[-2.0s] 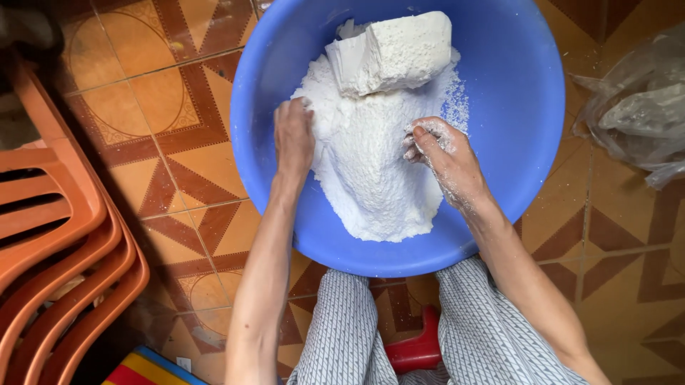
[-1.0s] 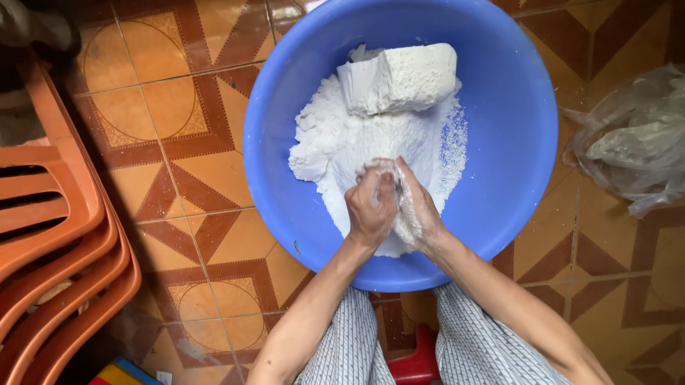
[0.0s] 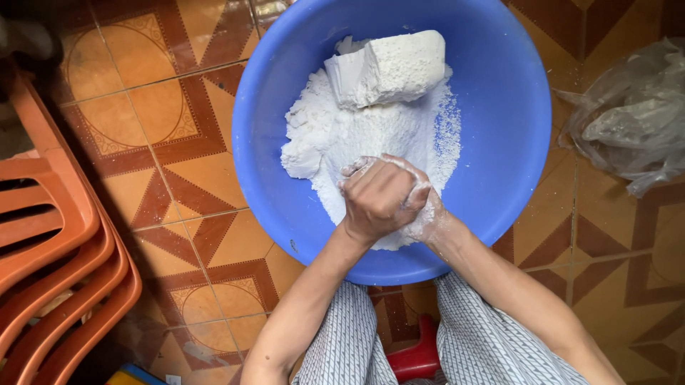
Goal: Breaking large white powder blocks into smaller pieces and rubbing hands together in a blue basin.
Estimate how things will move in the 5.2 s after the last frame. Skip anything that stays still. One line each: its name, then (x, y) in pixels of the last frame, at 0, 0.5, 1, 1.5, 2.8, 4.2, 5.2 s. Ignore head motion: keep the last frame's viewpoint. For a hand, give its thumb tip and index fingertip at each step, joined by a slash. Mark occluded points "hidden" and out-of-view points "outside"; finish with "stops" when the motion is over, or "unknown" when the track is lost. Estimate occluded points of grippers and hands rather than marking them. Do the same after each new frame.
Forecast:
left hand: (428, 184)/(404, 187) (351, 155)/(387, 145) (406, 166)/(412, 143) (402, 161)/(406, 155) (396, 161)/(399, 154) (434, 199)/(438, 126) (451, 222)/(474, 157)
right hand: (393, 164)/(378, 164) (413, 150)/(395, 173) (424, 134)/(409, 86) (411, 139)/(373, 146) (418, 133)/(383, 141) (467, 157)/(430, 118) (479, 161)/(424, 109)

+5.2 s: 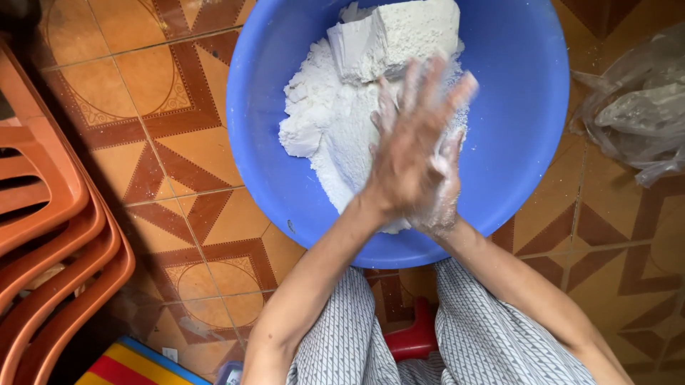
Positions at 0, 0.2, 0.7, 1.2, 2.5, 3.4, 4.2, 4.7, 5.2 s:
large white powder block: (417, 33) (417, 33) (417, 33) (417, 33) (433, 24) (421, 27) stops
left hand: (456, 204)/(482, 135) (450, 198)/(466, 125) (396, 148)/(397, 77) (359, 82)/(353, 45) (430, 23)/outside (306, 122)/(308, 112) (324, 103)/(333, 112) (421, 158)/(412, 143) (417, 151)/(414, 146)
right hand: (488, 140)/(429, 84) (475, 143)/(433, 97) (446, 148)/(395, 119) (466, 133)/(415, 91) (445, 53)/(458, 20) (431, 122)/(427, 114) (405, 115)/(391, 114) (410, 121)/(382, 127) (402, 138)/(393, 150)

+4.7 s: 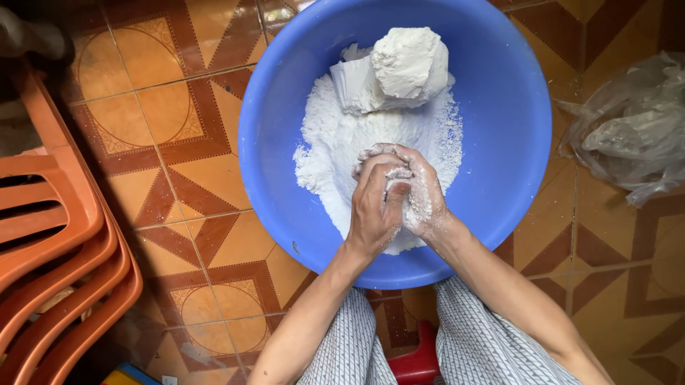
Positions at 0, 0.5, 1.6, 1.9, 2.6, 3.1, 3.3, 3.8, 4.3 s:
left hand: (409, 182)/(401, 169) (407, 176)/(403, 171) (359, 168)/(391, 162) (345, 144)/(369, 132) (356, 160)/(367, 160) (342, 169)/(357, 147) (336, 153)/(370, 137) (411, 182)/(415, 162) (396, 180)/(406, 171)
right hand: (401, 149)/(375, 155) (395, 164)/(386, 175) (408, 148)/(385, 189) (376, 211)/(355, 139) (398, 144)/(367, 144) (387, 150)/(369, 145) (381, 164)/(367, 180) (448, 118)/(394, 106) (399, 143)/(376, 156)

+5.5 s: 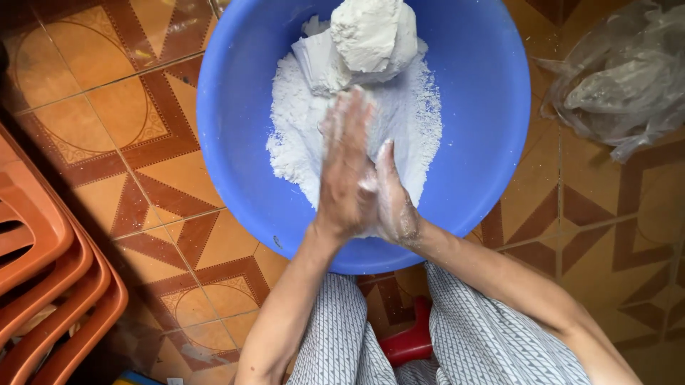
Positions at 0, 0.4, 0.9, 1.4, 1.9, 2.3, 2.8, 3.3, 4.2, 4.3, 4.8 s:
left hand: (376, 190)/(375, 115) (403, 179)/(402, 95) (437, 236)/(457, 158) (390, 182)/(392, 104) (387, 202)/(386, 118) (348, 161)/(338, 82) (300, 160)/(289, 143) (305, 163)/(304, 160) (390, 150)/(383, 135) (383, 150)/(381, 131) (401, 167)/(393, 146)
right hand: (398, 147)/(365, 129) (423, 120)/(378, 98) (453, 151)/(414, 102) (387, 136)/(349, 96) (430, 148)/(385, 93) (410, 162)/(378, 98) (404, 131)/(391, 85) (395, 122)/(385, 92) (381, 119)/(351, 125) (380, 120)/(347, 125) (372, 120)/(346, 129)

